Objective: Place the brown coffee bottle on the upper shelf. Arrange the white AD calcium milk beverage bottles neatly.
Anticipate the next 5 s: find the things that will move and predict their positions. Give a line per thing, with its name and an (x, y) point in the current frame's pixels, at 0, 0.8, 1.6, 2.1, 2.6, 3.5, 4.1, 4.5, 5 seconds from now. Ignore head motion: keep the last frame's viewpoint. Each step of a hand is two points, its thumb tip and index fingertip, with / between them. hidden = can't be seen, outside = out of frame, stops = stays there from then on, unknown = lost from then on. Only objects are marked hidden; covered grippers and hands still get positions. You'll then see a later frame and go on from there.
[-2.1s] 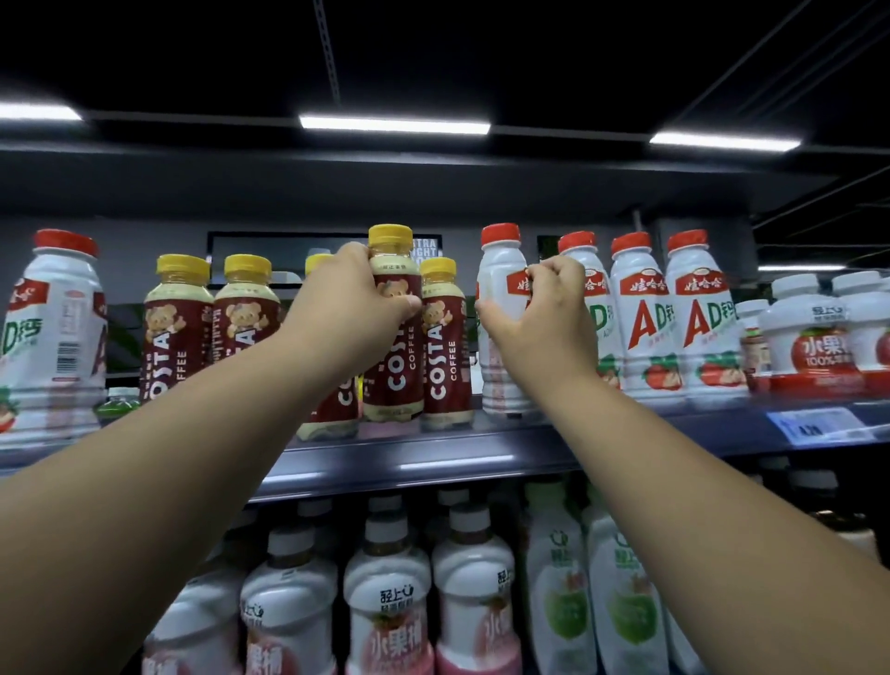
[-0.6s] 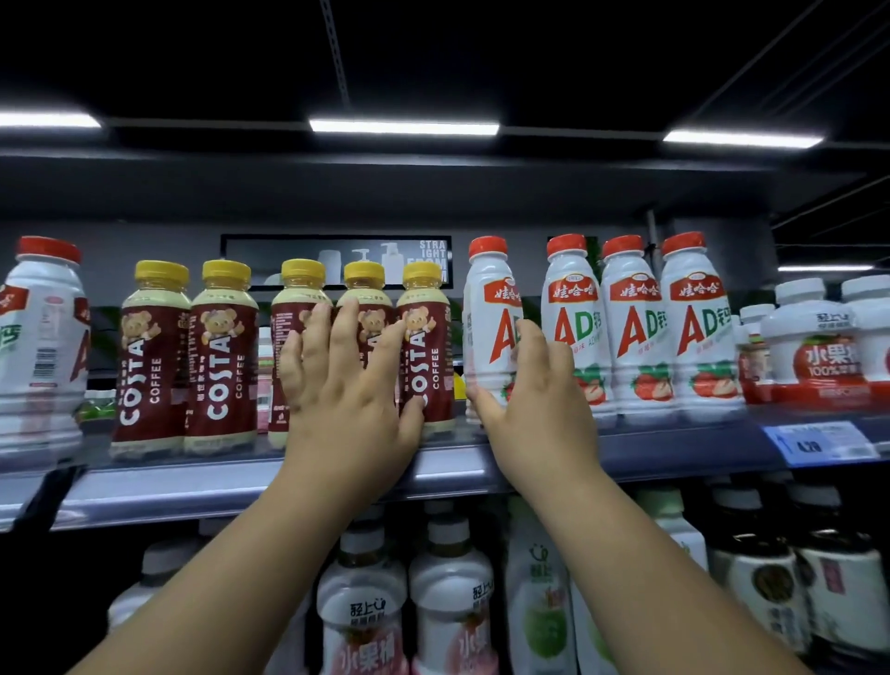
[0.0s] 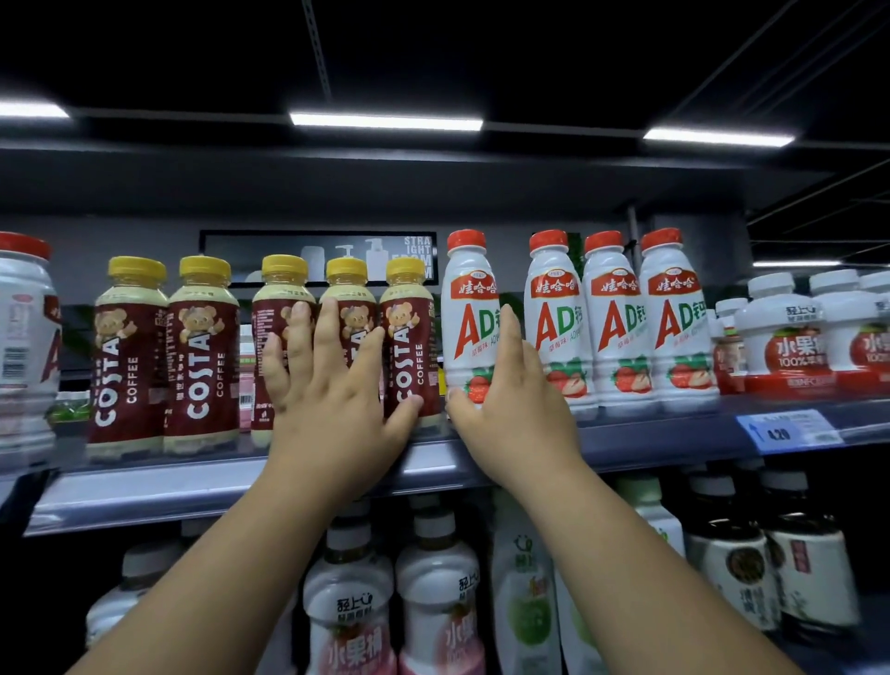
white AD calcium milk bottle: (471, 323) (490, 322) stops
white AD calcium milk bottle: (19, 348) (19, 348) (19, 348) (19, 348) (19, 348) (19, 348) (19, 348) (19, 348) outside
left hand: (420, 388)/(376, 317) (415, 390)/(379, 328) (298, 431)/(268, 347) (207, 420)/(177, 342) (221, 434)/(229, 361) (257, 398)/(208, 310) (140, 441)/(105, 355) outside outside
right hand: (454, 385)/(512, 301) (465, 379)/(529, 317) (368, 405)/(404, 331) (376, 395)/(399, 313) (305, 393)/(341, 309) (326, 382)/(388, 304) (254, 404)/(293, 337) outside outside

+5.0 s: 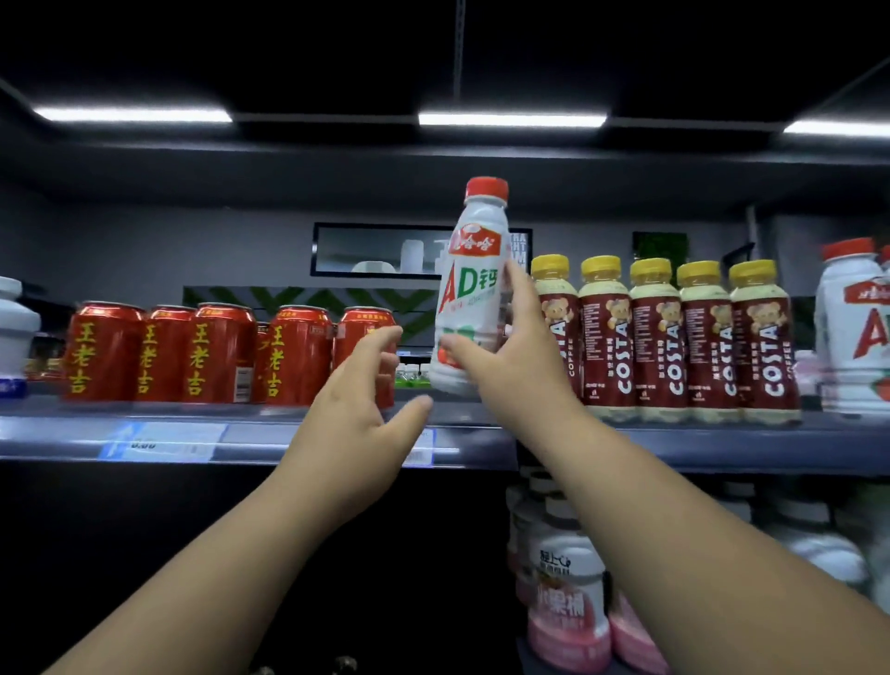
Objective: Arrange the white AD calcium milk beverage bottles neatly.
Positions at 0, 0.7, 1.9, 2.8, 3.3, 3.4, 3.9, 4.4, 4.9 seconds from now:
white AD calcium milk bottle: (855, 330) (855, 330) (853, 329) (837, 329) (840, 329) stops
white AD calcium milk bottle: (471, 288) outside outside outside outside outside outside outside outside
left hand: (428, 395)/(409, 321) outside outside outside/(865, 311) outside/(864, 311) outside/(864, 312) outside/(867, 312) outside/(863, 310) outside/(862, 314)
right hand: (441, 339)/(500, 252) outside outside outside outside outside outside outside outside

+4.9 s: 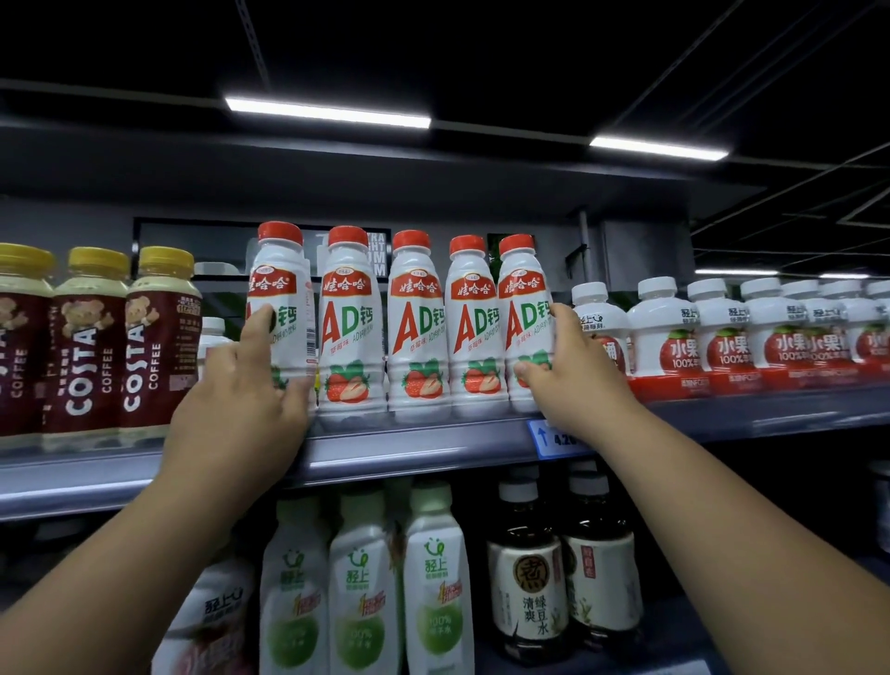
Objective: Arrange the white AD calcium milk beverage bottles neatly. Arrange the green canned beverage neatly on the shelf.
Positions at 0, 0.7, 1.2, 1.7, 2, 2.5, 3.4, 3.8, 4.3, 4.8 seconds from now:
left hand: (305, 374)/(265, 307) (292, 445)/(267, 382) outside unknown
right hand: (517, 362)/(544, 309) (501, 400)/(520, 338) outside unknown

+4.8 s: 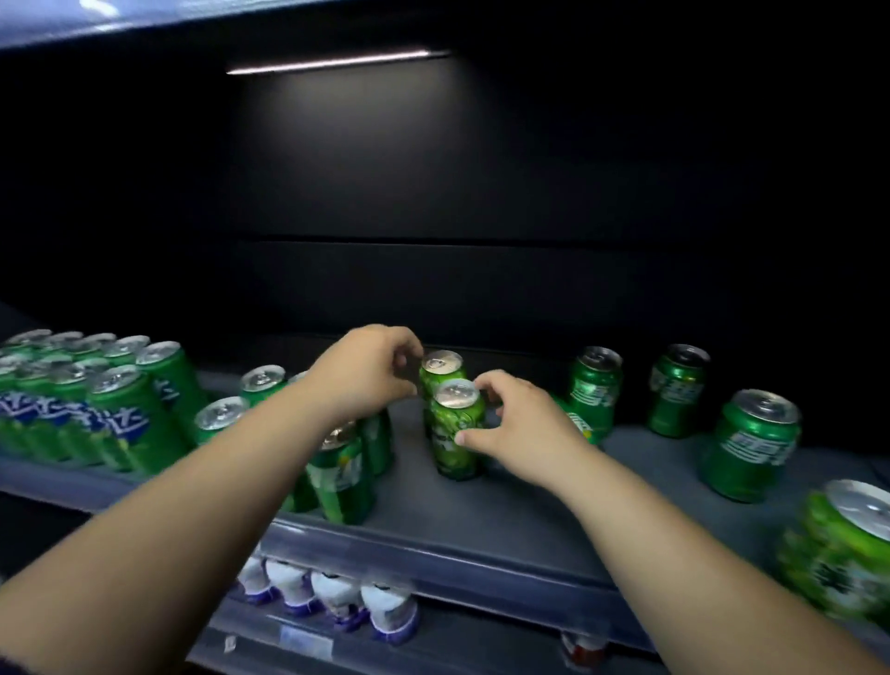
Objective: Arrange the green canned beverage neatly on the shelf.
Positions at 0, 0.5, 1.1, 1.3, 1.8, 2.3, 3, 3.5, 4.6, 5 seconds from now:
lime green Mirinda can: (458, 429) (480, 438) (738, 451) outside outside outside outside hidden outside outside
lime green Mirinda can: (441, 376) (447, 399) (630, 435) (754, 414) (856, 415) (802, 441) (810, 457) (809, 474) stops
dark green Sprite can: (577, 425) (577, 425) (577, 425) (577, 425) (577, 425) (577, 425) (577, 425) (577, 425) (529, 458) (495, 425)
dark green Sprite can: (594, 394) (594, 394) (594, 394) (594, 394) (594, 394) (594, 394) (594, 394) hidden (595, 404) (597, 441)
left hand: (413, 392)/(420, 355) (444, 401)/(468, 350) (623, 441)/(666, 379) (750, 417)/(796, 338) (873, 427)/outside (812, 460)/(836, 386) (803, 474)/(832, 428) (691, 435)/(708, 380) (510, 472)/(530, 426) (500, 453)/(504, 391)
right hand: (451, 438)/(468, 388) (458, 434)/(482, 388) (716, 460)/(731, 393) outside outside outside outside (855, 440)/(853, 386) (578, 410)/(609, 361) (584, 452)/(603, 397)

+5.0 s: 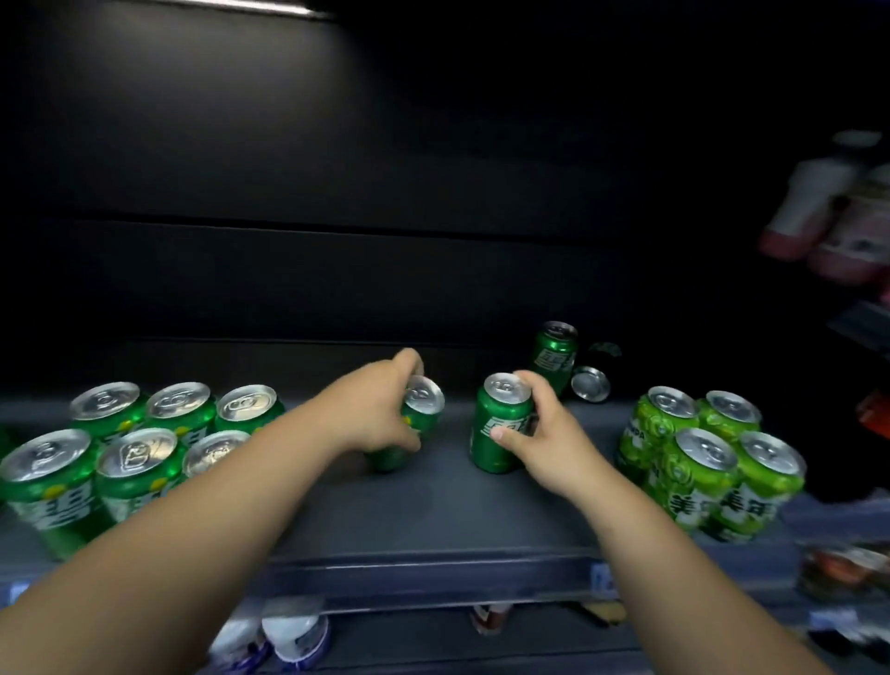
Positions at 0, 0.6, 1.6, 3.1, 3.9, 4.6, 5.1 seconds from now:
dark green Sprite can: (407, 420) (336, 441) (299, 434) hidden hidden hidden hidden
dark green Sprite can: (501, 422) (437, 434) (365, 442) (380, 418) stops
dark green Sprite can: (553, 358) (553, 358) (553, 358) (553, 358) (558, 363) (502, 360) (346, 455)
dark green Sprite can: (592, 379) (592, 379) (592, 379) (592, 379) (589, 379) (589, 380) (447, 459)
left hand: (415, 447)/(413, 385) (335, 443)/(353, 382) (323, 399)/(329, 389) (529, 361)/(527, 328) (574, 364)/(555, 333) (519, 360)/(506, 319) (356, 471)/(359, 396)
right hand: (491, 434)/(504, 381) (431, 434)/(443, 374) (344, 455)/(371, 383) (629, 386)/(611, 339) (596, 370)/(597, 352) (592, 375)/(597, 344) (459, 466)/(469, 406)

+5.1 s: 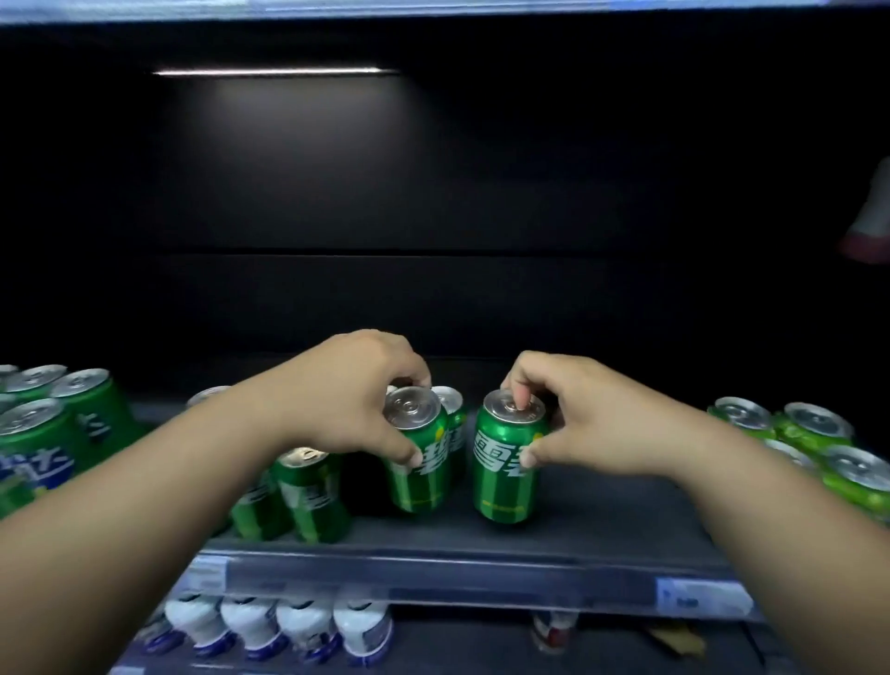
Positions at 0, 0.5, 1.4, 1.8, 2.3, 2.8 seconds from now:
dark green Sprite can: (416, 450) (374, 487) (371, 487) (372, 491) stops
dark green Sprite can: (508, 457) (435, 488) (441, 488) (433, 491) stops
left hand: (426, 462)/(427, 398) (369, 499)/(397, 430) (375, 499)/(395, 428) (402, 485)/(413, 366) (397, 501)/(414, 395) (403, 504)/(416, 386)
right hand: (520, 463)/(529, 406) (441, 497)/(432, 429) (414, 530)/(447, 453) (394, 475)/(426, 378) (400, 487)/(422, 401) (395, 481)/(418, 400)

